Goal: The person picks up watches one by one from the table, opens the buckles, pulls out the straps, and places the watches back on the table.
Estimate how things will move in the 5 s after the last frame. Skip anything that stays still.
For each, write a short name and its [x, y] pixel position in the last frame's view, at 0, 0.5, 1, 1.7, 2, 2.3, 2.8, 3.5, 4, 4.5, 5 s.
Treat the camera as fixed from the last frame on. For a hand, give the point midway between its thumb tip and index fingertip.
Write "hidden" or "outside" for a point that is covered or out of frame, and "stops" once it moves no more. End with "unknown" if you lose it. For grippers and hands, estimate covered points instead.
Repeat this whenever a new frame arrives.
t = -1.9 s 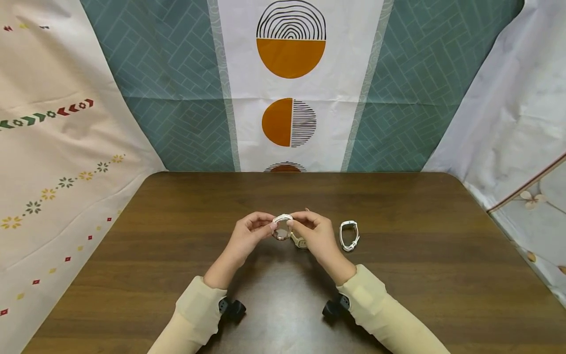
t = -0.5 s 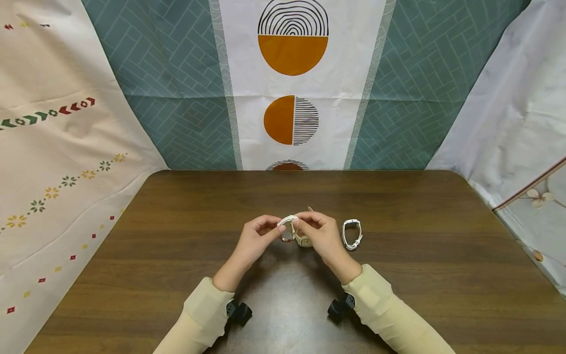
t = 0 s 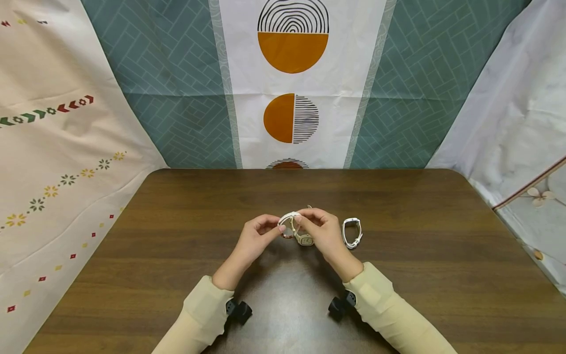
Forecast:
rose-gold watch with thin white strap: [287, 226] [287, 226] [290, 231] [288, 234] [287, 234] [287, 235] [289, 235] [290, 235] [289, 235] [288, 238] [286, 241]
right hand: [293, 216] [291, 218] [292, 221] [289, 224] stops

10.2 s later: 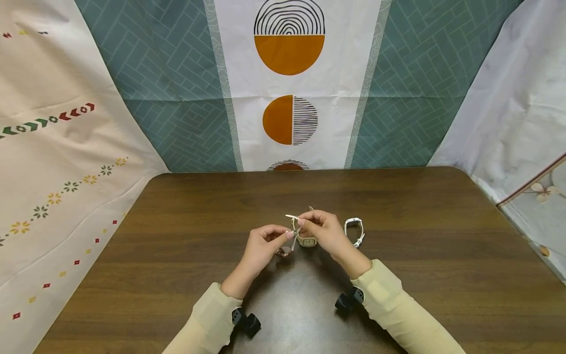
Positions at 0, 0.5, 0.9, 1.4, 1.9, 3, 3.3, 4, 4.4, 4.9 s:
right hand: [296, 222] [297, 221] [298, 222] [295, 221] [293, 222] [293, 220] [293, 220] [294, 220] [289, 230] [285, 233]

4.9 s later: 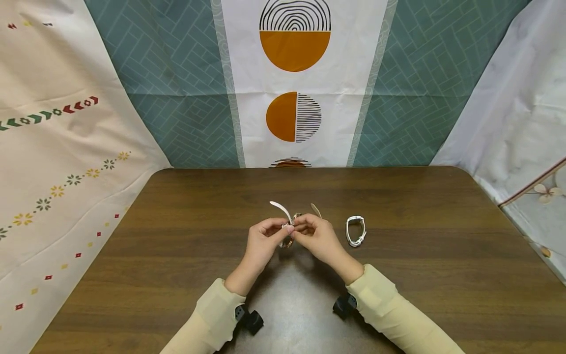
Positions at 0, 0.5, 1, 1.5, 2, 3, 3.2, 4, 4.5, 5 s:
left hand: [288, 226] [286, 225] [286, 224] [285, 225] [286, 227] [282, 225] [279, 222] [274, 217] [273, 216] [269, 212]

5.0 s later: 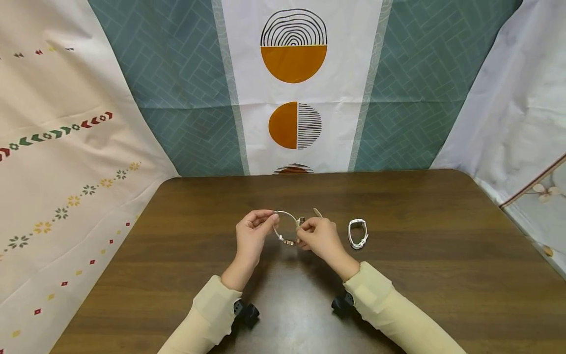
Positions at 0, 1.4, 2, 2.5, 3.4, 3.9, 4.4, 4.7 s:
rose-gold watch with thin white strap: [286, 232] [271, 235] [271, 236] [270, 237] [267, 238] [272, 237] stops
left hand: [273, 215] [259, 221] [260, 225] [259, 226] [254, 219] [268, 208] [303, 201] [326, 210]
right hand: [296, 232] [277, 239] [278, 237] [276, 237] [276, 230] [298, 214] [325, 206] [340, 208]

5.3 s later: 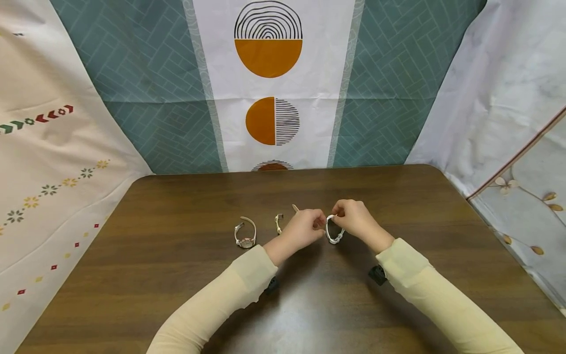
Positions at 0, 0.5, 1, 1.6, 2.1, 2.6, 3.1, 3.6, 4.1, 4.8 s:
left hand: [322, 229] [327, 236] [328, 241] [325, 243] [328, 237] [330, 230] [330, 225] [332, 224] [329, 221] [323, 217]
right hand: [332, 217] [340, 228] [341, 233] [339, 236] [340, 236] [338, 233] stops

